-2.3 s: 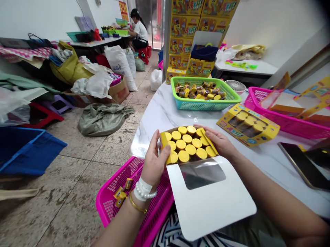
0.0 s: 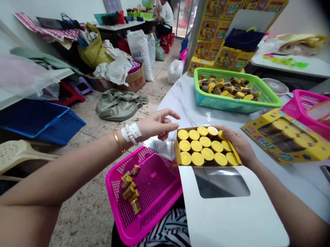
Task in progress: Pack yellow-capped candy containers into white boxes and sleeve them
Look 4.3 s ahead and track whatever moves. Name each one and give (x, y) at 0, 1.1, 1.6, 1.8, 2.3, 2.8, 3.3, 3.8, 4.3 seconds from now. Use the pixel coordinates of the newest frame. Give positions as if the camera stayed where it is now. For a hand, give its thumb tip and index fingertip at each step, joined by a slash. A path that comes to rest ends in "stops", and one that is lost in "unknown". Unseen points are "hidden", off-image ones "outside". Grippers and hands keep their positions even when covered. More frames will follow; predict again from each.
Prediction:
yellow windowed box full of candy containers: (207, 150) (202, 154) (193, 153) (192, 153) (195, 154) (192, 154) (193, 144) (210, 147) (211, 147)
left hand: (182, 129)/(181, 122) (184, 136)/(173, 135) (177, 129)/(174, 125) (170, 141)/(170, 129) (184, 140)/(176, 125) (178, 136)/(177, 125) (187, 169)/(184, 149) (175, 132)/(181, 126) (177, 160)/(196, 128)
right hand: (219, 128)/(211, 128) (218, 133)/(209, 126) (199, 179)/(177, 135) (199, 180)/(178, 140) (202, 179)/(180, 138) (203, 169)/(182, 142) (209, 157)/(196, 134) (219, 152)/(203, 122) (208, 178)/(194, 134)

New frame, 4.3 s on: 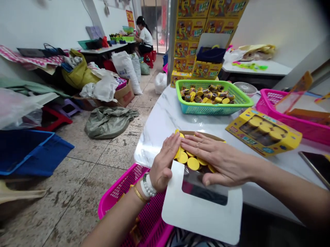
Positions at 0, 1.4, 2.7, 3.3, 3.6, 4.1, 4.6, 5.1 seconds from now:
yellow windowed box full of candy containers: (199, 156) (211, 153) (207, 152) (210, 154) (208, 155) (204, 154) stops
left hand: (168, 176)/(183, 139) (186, 150)/(182, 135) (208, 153)/(197, 139) (211, 158)/(207, 139) (209, 155)/(208, 137) (215, 150)/(211, 130) (215, 149)/(211, 138) (216, 150)/(208, 141)
right hand: (202, 187)/(181, 145) (231, 162)/(248, 133) (217, 154)/(220, 135) (218, 154)/(222, 134) (217, 154)/(220, 135) (217, 153)/(219, 135) (216, 153)/(219, 133) (228, 139)/(221, 131)

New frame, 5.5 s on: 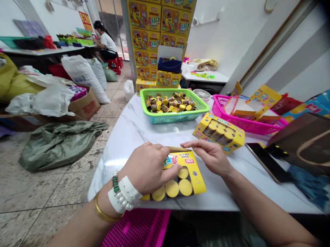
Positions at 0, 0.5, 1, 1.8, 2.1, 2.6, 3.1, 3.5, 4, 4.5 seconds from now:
yellow windowed box full of candy containers: (171, 176) (170, 177) (178, 179) (178, 183) (175, 184) (176, 181) (172, 182) stops
left hand: (178, 166)/(169, 158) (135, 157)/(135, 149) (150, 165)/(153, 161) (155, 170)/(153, 161) (156, 171)/(158, 160) (154, 175)/(149, 161) (145, 173)/(147, 160) (145, 166)/(147, 164) (143, 162)/(148, 161) (166, 208)/(153, 162)
right hand: (192, 149)/(184, 146) (185, 164)/(177, 152) (187, 160)/(180, 154) (176, 168)/(167, 157) (168, 172)/(162, 158) (168, 163)/(170, 164) (169, 158)/(170, 162) (170, 159)/(171, 160) (172, 160)/(169, 159) (170, 156)/(172, 155)

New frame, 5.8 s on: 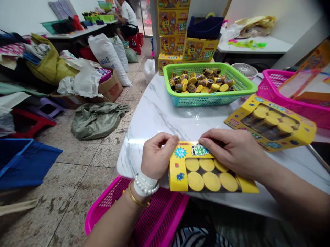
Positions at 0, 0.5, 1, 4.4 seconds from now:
left hand: (180, 136)/(178, 144) (174, 136)/(177, 133) (210, 202)/(190, 150) outside
right hand: (203, 140)/(202, 144) (203, 145)/(199, 147) (201, 150)/(190, 139) outside

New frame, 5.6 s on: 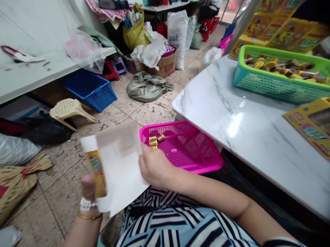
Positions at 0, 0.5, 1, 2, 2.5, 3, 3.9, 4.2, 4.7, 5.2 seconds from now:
white-lined open candy box: (116, 168) (126, 165) (135, 163) (138, 157) (140, 157) (139, 158) (141, 157) (144, 157) (143, 157) (143, 154)
yellow-capped candy container: (161, 138) (159, 137) (163, 135) (138, 139) (138, 142) (139, 141) (142, 140) stops
yellow-capped candy container: hidden hidden hidden hidden (149, 145) (141, 147) (144, 146) stops
yellow-capped candy container: hidden hidden hidden hidden hidden hidden (159, 140) (161, 135) (150, 162) (148, 160)
right hand: (142, 156)/(137, 147) (155, 134)/(152, 136) (160, 136)/(158, 127) (155, 157)/(155, 155) (149, 147)/(150, 142) (159, 151)/(157, 148) (160, 142)/(159, 140) (162, 139)/(158, 136) (153, 165)/(151, 156) (161, 161)/(158, 159)

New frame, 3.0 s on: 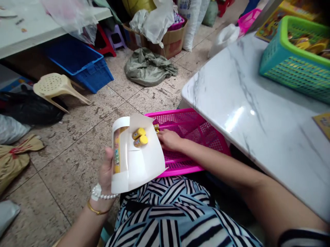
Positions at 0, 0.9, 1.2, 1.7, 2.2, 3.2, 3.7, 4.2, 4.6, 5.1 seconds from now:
white-lined open candy box: (137, 154) (140, 153) (144, 154) (143, 155) (142, 151) (141, 151) (143, 152) (141, 149) (145, 154) (118, 140)
yellow-capped candy container: (138, 134) (142, 133) (145, 132) (145, 133) (144, 132) (144, 130) (145, 131) (143, 131) (135, 127) (124, 123)
yellow-capped candy container: (141, 141) (144, 141) (146, 140) (147, 141) (145, 139) (145, 138) (146, 139) (144, 138) (148, 141) (125, 131)
yellow-capped candy container: hidden (146, 149) (148, 149) (148, 149) (146, 148) (146, 147) (148, 148) (146, 147) (151, 149) (127, 139)
yellow-capped candy container: hidden (161, 132) (164, 127) (151, 160) (148, 158) (148, 157) (149, 157) (147, 156) (152, 159) (130, 149)
yellow-capped candy container: hidden hidden hidden hidden hidden (149, 168) (150, 168) (149, 167) (153, 171) (133, 159)
yellow-capped candy container: hidden hidden hidden (161, 126) (161, 126) (159, 120) (166, 112) (168, 115) (147, 128) (115, 124)
left hand: (110, 146)/(129, 133) (115, 145)/(131, 130) (121, 147)/(139, 135) (121, 146)/(141, 134) (117, 145)/(137, 130) (118, 145)/(140, 130) (120, 144)/(142, 135) (118, 143)/(140, 136) (123, 142)/(144, 137) (82, 137)/(105, 121)
right hand: (159, 144)/(157, 140) (162, 135)/(160, 132) (164, 132)/(159, 127) (154, 165)/(153, 152) (161, 155)/(158, 153) (157, 131)/(155, 128) (163, 117)/(165, 112) (169, 114)/(171, 109) (144, 136)/(151, 133) (155, 151)/(156, 144)

